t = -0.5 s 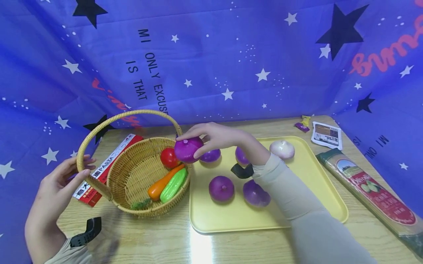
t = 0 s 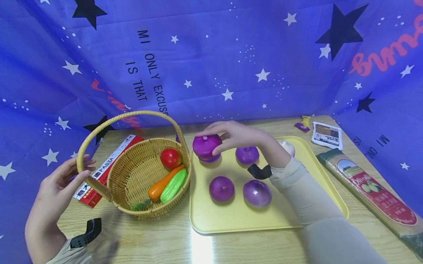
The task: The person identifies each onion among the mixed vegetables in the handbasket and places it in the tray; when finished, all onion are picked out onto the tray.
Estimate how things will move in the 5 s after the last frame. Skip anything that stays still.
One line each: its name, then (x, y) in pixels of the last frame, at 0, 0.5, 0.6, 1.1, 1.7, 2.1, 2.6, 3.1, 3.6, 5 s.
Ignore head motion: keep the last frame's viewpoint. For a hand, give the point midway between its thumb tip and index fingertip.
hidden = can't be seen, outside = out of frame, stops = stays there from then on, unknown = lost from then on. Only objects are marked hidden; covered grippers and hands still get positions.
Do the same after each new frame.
magenta-purple onion: (207, 146) (230, 144) (235, 145) (253, 147) (279, 151) (288, 157) (291, 171) (292, 183) (293, 188) (291, 192)
right hand: (211, 144) (234, 144) (239, 144) (257, 146) (282, 150) (293, 156) (295, 169) (296, 180) (296, 184) unknown

